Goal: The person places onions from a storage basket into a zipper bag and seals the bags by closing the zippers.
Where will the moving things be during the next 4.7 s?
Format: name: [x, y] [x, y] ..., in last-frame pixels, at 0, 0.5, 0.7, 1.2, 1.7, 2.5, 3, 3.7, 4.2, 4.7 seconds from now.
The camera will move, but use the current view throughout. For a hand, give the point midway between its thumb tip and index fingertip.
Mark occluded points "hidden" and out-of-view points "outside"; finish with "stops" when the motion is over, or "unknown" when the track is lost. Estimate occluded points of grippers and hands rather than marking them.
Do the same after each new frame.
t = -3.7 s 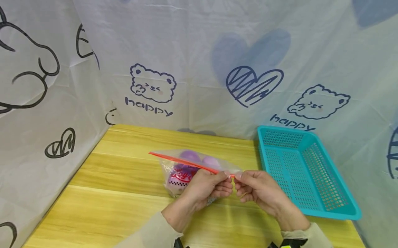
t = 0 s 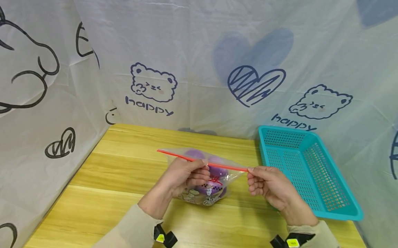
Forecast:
clear zipper bag of purple onions: [200, 175] [201, 176] [201, 176] [201, 176] [202, 176] [203, 177] [203, 177] [202, 177] [175, 185] [177, 179]
left hand: [206, 164] [202, 161] [200, 161] [194, 158] [187, 157] [180, 156] [176, 155] [166, 151] [138, 151] [144, 143]
right hand: [244, 170] [246, 170] [246, 169] [247, 167] [248, 167] [249, 167] [249, 167] [247, 165] [228, 173] [222, 156]

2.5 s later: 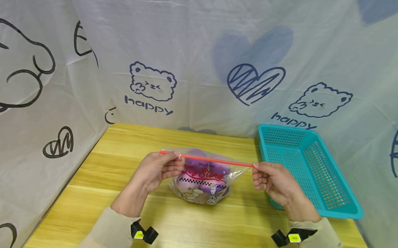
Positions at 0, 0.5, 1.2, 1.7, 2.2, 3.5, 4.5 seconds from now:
clear zipper bag of purple onions: [203, 176] [203, 176] [202, 176] [175, 184] [177, 178] [179, 162] [173, 163]
left hand: [179, 155] [176, 154] [166, 150] [138, 150] [144, 142] [178, 153] [190, 161]
right hand: [249, 166] [249, 165] [247, 164] [228, 172] [222, 154] [200, 142] [193, 166]

